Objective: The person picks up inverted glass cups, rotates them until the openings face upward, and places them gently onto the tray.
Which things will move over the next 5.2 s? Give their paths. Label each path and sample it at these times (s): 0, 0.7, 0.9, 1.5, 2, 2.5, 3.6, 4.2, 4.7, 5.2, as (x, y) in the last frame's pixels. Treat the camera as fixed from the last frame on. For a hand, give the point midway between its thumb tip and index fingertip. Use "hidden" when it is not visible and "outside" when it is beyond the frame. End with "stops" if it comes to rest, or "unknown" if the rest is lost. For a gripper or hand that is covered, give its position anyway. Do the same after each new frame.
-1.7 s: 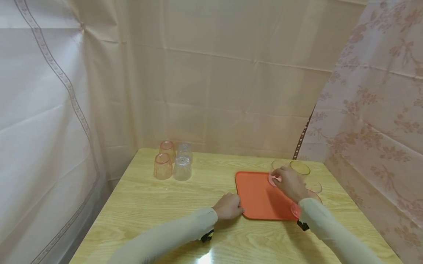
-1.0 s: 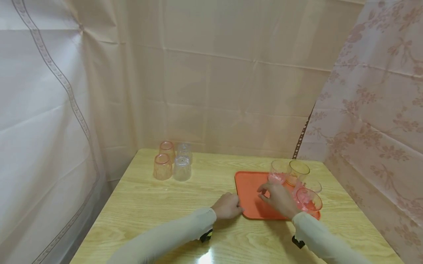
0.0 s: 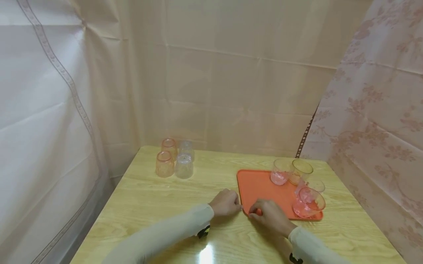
clear glass cup: (184, 166) (184, 166) (184, 166) (184, 166) (184, 166) (186, 164) (187, 165) (189, 171) (197, 176) (204, 181)
left hand: (238, 209) (218, 185) (210, 175) (194, 159) (189, 159) (189, 162) (187, 163) (190, 164) (198, 167) (204, 172)

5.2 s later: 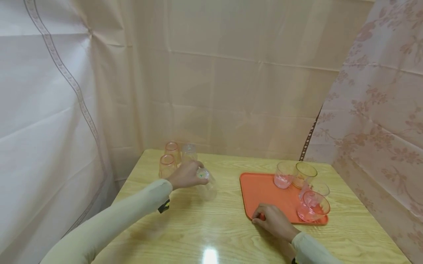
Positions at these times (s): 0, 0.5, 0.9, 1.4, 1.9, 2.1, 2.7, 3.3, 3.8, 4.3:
clear glass cup: (206, 184) (212, 187) (214, 189) (221, 192) (226, 194) (226, 194) (228, 193) (228, 193) (230, 192) (238, 190)
left hand: (207, 175) (211, 180) (212, 184) (217, 186) (219, 187) (219, 188) (219, 188) (220, 191) (222, 192) (223, 195)
right hand: (253, 221) (253, 220) (251, 218) (246, 209) (243, 204) (242, 204) (242, 204) (242, 199) (244, 195) (249, 191)

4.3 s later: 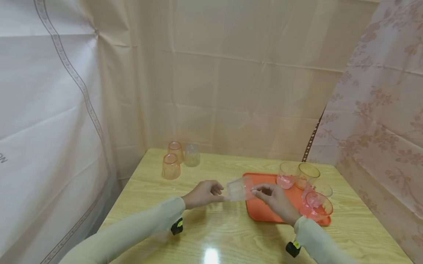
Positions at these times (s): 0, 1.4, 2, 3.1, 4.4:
clear glass cup: (240, 189) (265, 187) (272, 185) (282, 188) (291, 191)
left hand: (226, 195) (235, 213) (240, 212) (248, 214) (247, 213)
right hand: (252, 190) (273, 188) (280, 187) (288, 190) (294, 194)

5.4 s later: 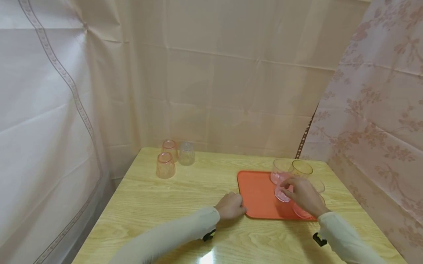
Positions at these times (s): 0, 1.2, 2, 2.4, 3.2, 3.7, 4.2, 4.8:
left hand: (242, 210) (239, 206) (210, 181) (196, 170) (174, 151) (171, 155) (169, 162) (169, 162)
right hand: (281, 190) (254, 218) (250, 217) stops

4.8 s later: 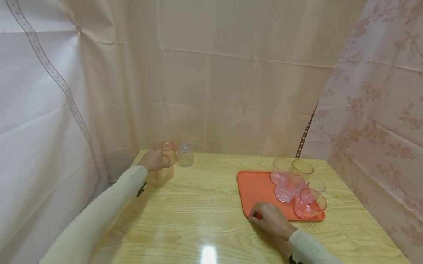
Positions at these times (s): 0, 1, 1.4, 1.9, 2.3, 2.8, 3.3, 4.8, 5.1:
pink-orange glass cup: (165, 169) (185, 176) (197, 185) (210, 190) (217, 194) (224, 194) (227, 195) (248, 182) (251, 179)
left hand: (167, 164) (185, 171) (195, 178) (206, 181) (212, 185) (216, 184) (219, 187) (226, 205) (231, 209)
right hand: (250, 219) (250, 219) (250, 219) (250, 216) (246, 209) (241, 199) (240, 192) (255, 183) (258, 180)

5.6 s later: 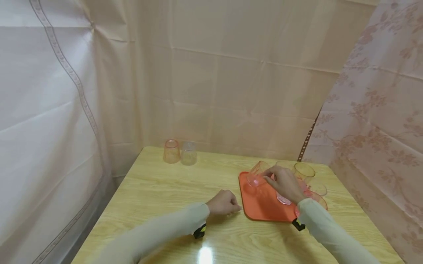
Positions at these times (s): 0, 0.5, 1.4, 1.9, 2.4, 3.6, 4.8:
right hand: (264, 178) (268, 175) (268, 175) (267, 176) (267, 175) (262, 185) (251, 218)

